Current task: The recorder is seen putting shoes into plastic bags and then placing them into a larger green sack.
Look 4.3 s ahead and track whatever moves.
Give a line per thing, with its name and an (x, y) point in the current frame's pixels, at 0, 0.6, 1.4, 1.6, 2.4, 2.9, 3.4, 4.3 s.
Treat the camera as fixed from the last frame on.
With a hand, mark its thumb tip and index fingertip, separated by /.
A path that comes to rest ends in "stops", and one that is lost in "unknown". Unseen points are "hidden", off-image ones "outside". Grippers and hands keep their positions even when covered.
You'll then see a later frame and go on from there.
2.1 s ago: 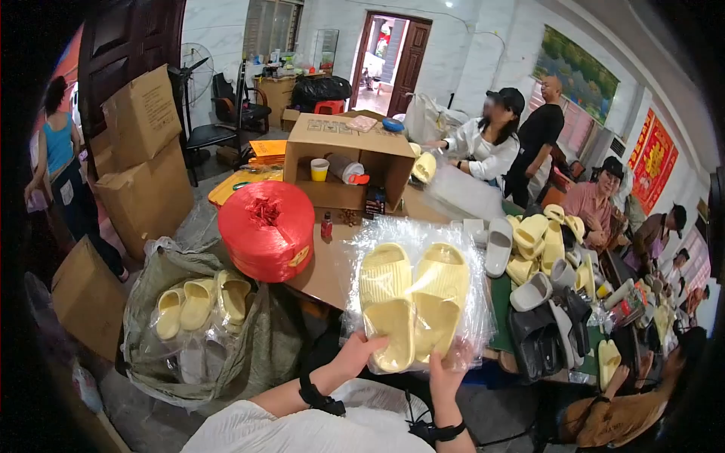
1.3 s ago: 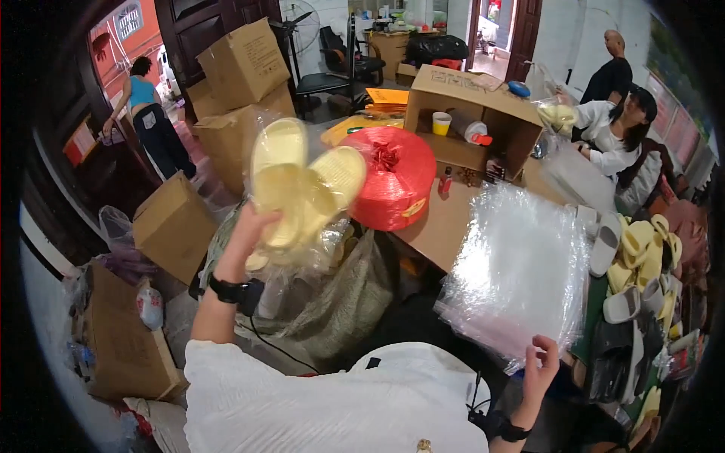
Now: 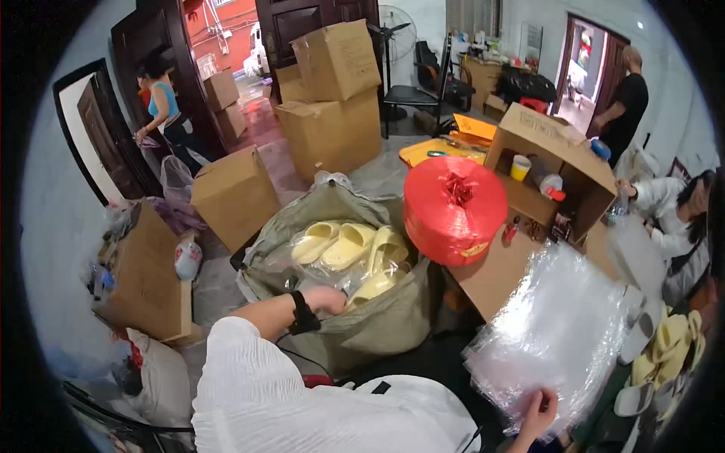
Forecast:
pair of black slippers: (605, 448) (605, 448) (605, 448) (605, 448) (605, 448) (597, 446) (566, 447) outside
left hand: (347, 316)/(346, 314) outside unknown
right hand: (541, 393)/(542, 393) (532, 391)/(535, 390) (533, 391)/(535, 390) (533, 393)/(535, 393) (591, 449)/(602, 448) (595, 452)/(604, 451) outside outside

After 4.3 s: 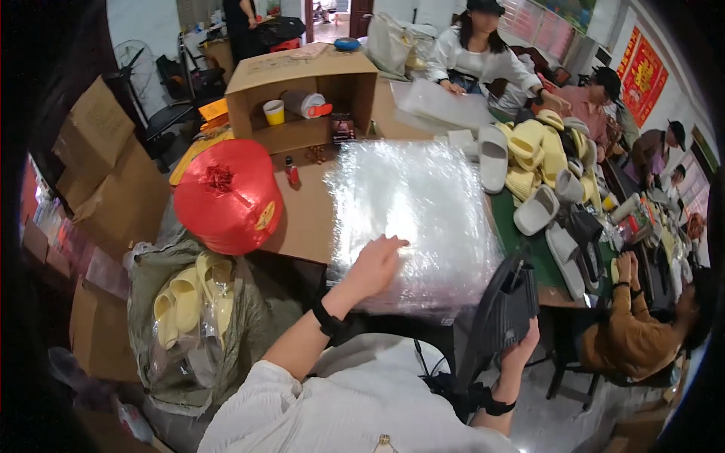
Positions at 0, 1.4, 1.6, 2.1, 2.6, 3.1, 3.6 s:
pair of black slippers: (504, 315) (422, 244) (417, 227) (411, 237) (415, 237) (411, 236) (420, 236)
clear plastic bag: (410, 226) (412, 233) (411, 229) (413, 239) (415, 241) (412, 239) (419, 238)
left hand: (399, 256)/(405, 243) (443, 302)/(452, 272) (435, 311)/(447, 281) (378, 278)/(353, 243) (381, 293)/(365, 268) (368, 288)/(369, 270) (364, 271)/(368, 263)
right hand: (512, 321)/(516, 307) (427, 258)/(433, 255) (422, 228)/(431, 226) (430, 335)/(429, 317) (462, 283)/(472, 266) (456, 291)/(454, 280) (483, 272)/(484, 268)

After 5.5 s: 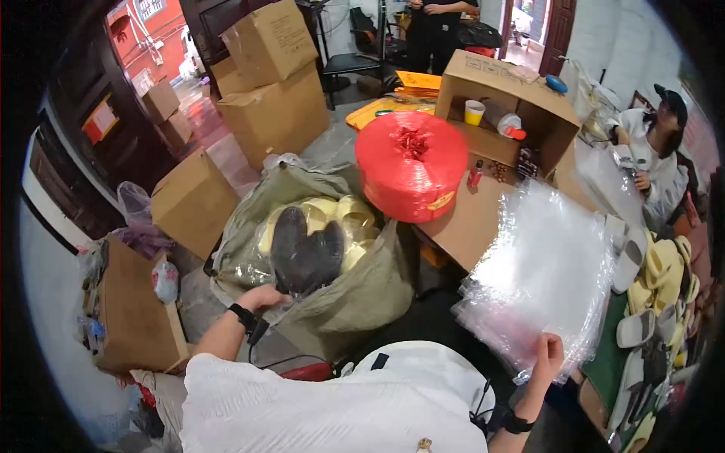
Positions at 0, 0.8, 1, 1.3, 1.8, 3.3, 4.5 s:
pair of black slippers: (650, 371) (650, 371) (650, 371) (650, 371) (652, 354) (573, 291) (583, 340)
left hand: (287, 302)/(275, 294) (383, 284)/(381, 238) (490, 326)/(505, 285) (517, 310)/(531, 285) (510, 313)/(521, 289) (518, 315)/(527, 292) (521, 317)/(534, 288)
right hand: (543, 337)/(543, 339) (527, 348)/(538, 336) (533, 352)/(545, 341) (594, 378)/(602, 376) (641, 349)/(644, 360) (537, 324)/(547, 324) (588, 350)/(587, 363)

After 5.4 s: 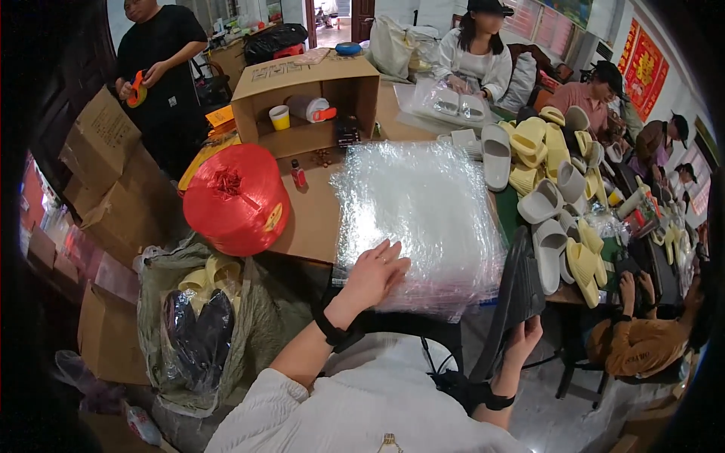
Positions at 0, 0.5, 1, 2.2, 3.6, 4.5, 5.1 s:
pair of black slippers: (513, 300) (456, 316) (442, 266) (419, 220) stops
clear plastic bag: (417, 226) (420, 222) (420, 229) (403, 218) (400, 197) (422, 229) (421, 232)
left hand: (400, 274)/(406, 260) (407, 246)/(411, 240) (435, 288)/(447, 273) (396, 291)/(397, 262) (396, 301)/(402, 273) (386, 289)/(375, 250) (358, 269)/(356, 243)
right hand: (519, 314)/(524, 302) (469, 325)/(483, 330) (450, 279)/(460, 284) (380, 266)/(377, 253) (324, 235)/(322, 231) (452, 283)/(462, 264) (475, 288)/(485, 267)

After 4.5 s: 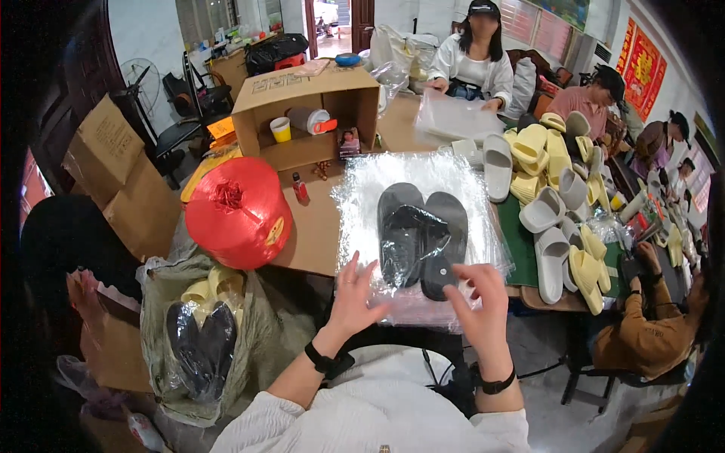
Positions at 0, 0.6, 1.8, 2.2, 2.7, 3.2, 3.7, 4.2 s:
left hand: (386, 302)/(374, 263) (357, 283)/(355, 257) (346, 282)/(345, 259) (339, 299)/(357, 280) (356, 282)/(352, 279) (357, 277)/(355, 285) (370, 274)/(357, 262) (399, 273)/(382, 260)
right hand: (451, 297)/(460, 278) (475, 299)/(485, 277) (471, 301)/(469, 279) (470, 302)/(467, 287) (473, 284)/(477, 294) (461, 281)/(467, 273) (439, 276)/(452, 266) (440, 277)/(457, 263)

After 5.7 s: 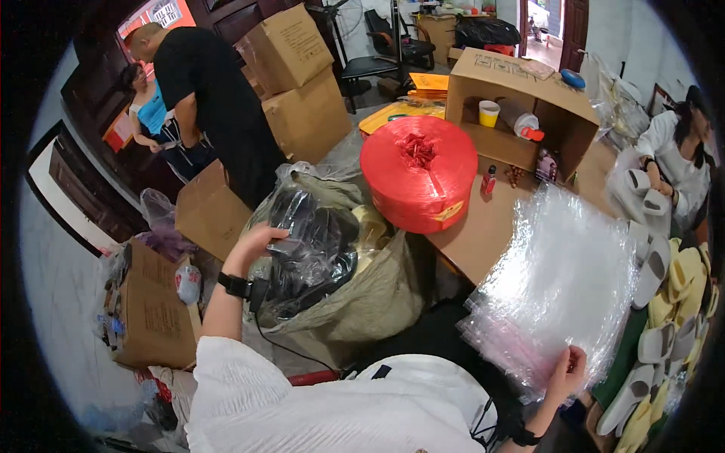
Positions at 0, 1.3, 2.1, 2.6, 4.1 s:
pair of black slippers: (306, 240) (367, 234) stops
clear plastic bag: (304, 247) (366, 234) stops
pair of yellow slippers: (636, 434) (636, 434) (636, 434) (641, 434) (572, 302)
right hand: (569, 352)/(571, 350) (563, 347)/(565, 347) (556, 346)/(560, 345) (629, 425)/(636, 435) (542, 328)/(552, 319)

